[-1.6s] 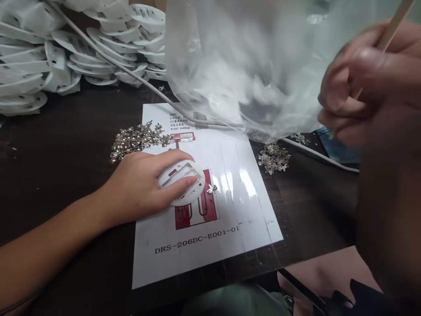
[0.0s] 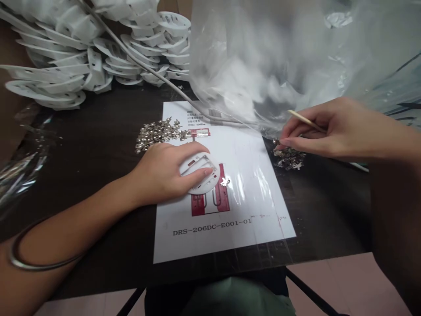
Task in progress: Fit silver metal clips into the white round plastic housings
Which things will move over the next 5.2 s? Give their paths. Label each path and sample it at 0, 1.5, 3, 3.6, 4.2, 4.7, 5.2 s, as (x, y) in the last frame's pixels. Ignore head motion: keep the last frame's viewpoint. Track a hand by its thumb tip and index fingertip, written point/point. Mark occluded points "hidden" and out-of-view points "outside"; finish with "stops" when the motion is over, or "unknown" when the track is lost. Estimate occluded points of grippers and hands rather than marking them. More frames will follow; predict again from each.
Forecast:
white round plastic housing: (199, 172) (199, 161) (195, 156) (193, 155) (192, 155) (202, 148) (205, 152)
thin wooden stick: (317, 128) (253, 150) (251, 135) (245, 140) (236, 139) (251, 134) (254, 135)
silver metal clip: (278, 147) (224, 149) (218, 144) (212, 144) (209, 146) (219, 140) hidden
left hand: (211, 170)/(208, 159) (204, 154)/(208, 148) (203, 141)/(208, 141) (200, 142)/(208, 143) (207, 141)/(207, 142) (218, 134)/(215, 135) (217, 137)/(217, 139)
right hand: (284, 143)/(283, 142) (223, 148)/(226, 146) (215, 147)/(226, 146) (209, 148)/(218, 150) (207, 149)/(216, 152) (212, 142)/(227, 143) (212, 143)/(227, 143)

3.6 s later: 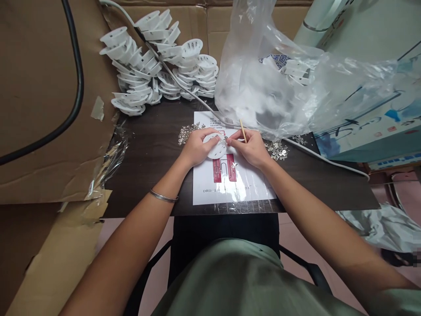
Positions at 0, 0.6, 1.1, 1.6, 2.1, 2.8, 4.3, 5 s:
thin wooden stick: (245, 137) (240, 137) (248, 134) (249, 134) (248, 126) (270, 123) (251, 125) (259, 129)
left hand: (220, 137)/(223, 138) (224, 137)/(222, 138) (230, 133)/(228, 134) (230, 135)/(229, 136) (225, 131)/(225, 131) (225, 132)/(226, 131) stops
right hand: (224, 140)/(229, 143) (223, 142)/(227, 144) (227, 137)/(235, 138) (227, 137)/(235, 138) (248, 120)/(244, 112) (250, 117)/(239, 114) (231, 136)/(233, 115) (241, 121)/(236, 123)

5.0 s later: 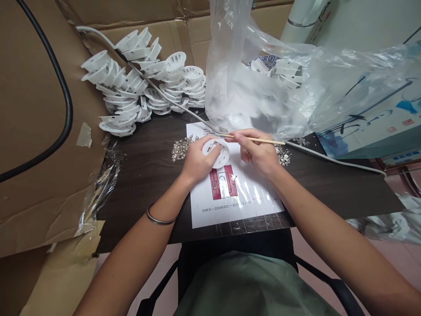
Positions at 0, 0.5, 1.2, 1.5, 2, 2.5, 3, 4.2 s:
thin wooden stick: (257, 140) (255, 142) (251, 141) (249, 143) (254, 139) (252, 140) (253, 138) (248, 142)
right hand: (236, 133)/(230, 135) (228, 139)/(228, 145) (226, 141)/(227, 146) (224, 144)/(226, 150) (232, 138)/(232, 146) (227, 141)/(229, 150) (229, 135)/(230, 143) (225, 141)/(220, 145)

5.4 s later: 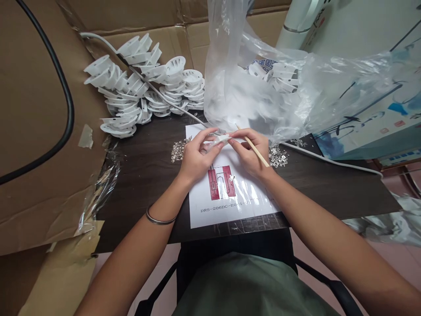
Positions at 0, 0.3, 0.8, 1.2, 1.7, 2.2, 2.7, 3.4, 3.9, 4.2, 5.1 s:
white round plastic housing: (216, 141) (217, 141) (216, 140) (215, 138) (209, 136) (214, 138) (215, 139) stops
thin wooden stick: (253, 147) (255, 146) (251, 149) (248, 155) (241, 140) stops
left hand: (222, 145)/(220, 131) (217, 143)/(222, 137) (220, 142)/(219, 134) (225, 145)/(216, 128) (223, 147)/(207, 123) (226, 152)/(215, 127) (229, 153)/(215, 127) (231, 152)/(217, 126) (231, 152)/(220, 126) (231, 150)/(223, 129) (232, 151)/(219, 127)
right hand: (229, 141)/(228, 140) (231, 139)/(231, 139) (231, 141)/(228, 140) (231, 145)/(223, 140) (241, 131)/(238, 115) (233, 132)/(245, 132) (231, 133)/(243, 134) (226, 140)/(239, 141) (225, 141)/(237, 143) (223, 141)/(236, 142) (228, 136)/(240, 141)

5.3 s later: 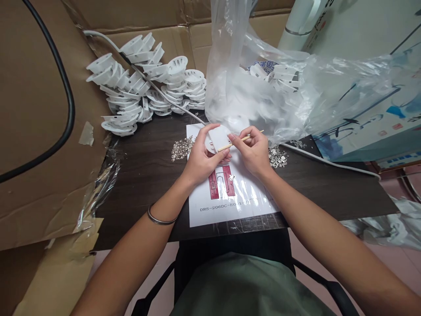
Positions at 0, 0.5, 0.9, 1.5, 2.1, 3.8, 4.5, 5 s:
white round plastic housing: (218, 139) (217, 140) (211, 138) outside hidden hidden hidden hidden
thin wooden stick: (241, 140) (240, 141) (243, 142) (239, 155) (242, 154) (242, 153) (240, 156) (236, 145)
clear plastic bag of housings: (273, 88) (273, 88) (273, 88) (273, 88) (282, 82) (275, 87) stops
white round plastic housing: hidden hidden hidden hidden hidden hidden (213, 135) (198, 141)
left hand: (234, 152)/(221, 127) (229, 147)/(219, 128) (221, 141)/(208, 120) (111, 4)/outside (255, 64)/(260, 65) (249, 97)/(250, 92) (209, 129)/(200, 130) (192, 138)/(184, 139)
right hand: (227, 137)/(240, 141) (225, 138)/(238, 143) (240, 124)/(246, 141) (227, 134)/(241, 150) (226, 135)/(242, 150) (228, 133)/(244, 147) (228, 139)/(243, 152) (218, 146)/(230, 156)

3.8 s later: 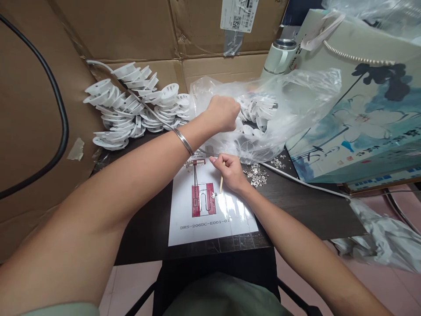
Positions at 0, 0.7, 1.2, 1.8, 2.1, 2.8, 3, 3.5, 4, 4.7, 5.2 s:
thin wooden stick: (222, 176) (221, 179) (219, 168) (204, 162) hidden hidden hidden hidden (222, 169) (227, 166) (233, 160)
white round plastic housing: hidden (197, 158) (184, 162) (181, 159) (182, 158) (185, 156) (186, 152) (199, 159) (201, 161) (203, 160) (206, 161)
silver metal clip: hidden hidden hidden hidden (187, 172) (193, 177) (199, 180) (213, 177) (213, 177) (211, 170) (213, 162)
left hand: (233, 123)/(235, 119) (194, 152)/(185, 153) (179, 159)/(170, 160) (174, 154)/(167, 155) (177, 153)/(170, 155) (179, 152)/(172, 154) (179, 149)/(172, 151) (195, 155)/(188, 157) (196, 157)/(190, 158) (198, 157)/(190, 158) (206, 164)/(200, 155)
right hand: (210, 158)/(226, 170) (210, 163)/(225, 174) (202, 168)/(213, 177) (190, 173)/(189, 170) (189, 175)/(186, 174) (192, 178)/(193, 179) (199, 182)/(200, 183) (213, 179)/(214, 179) (213, 179)/(216, 178) (210, 171)/(211, 172) (214, 165)/(212, 163)

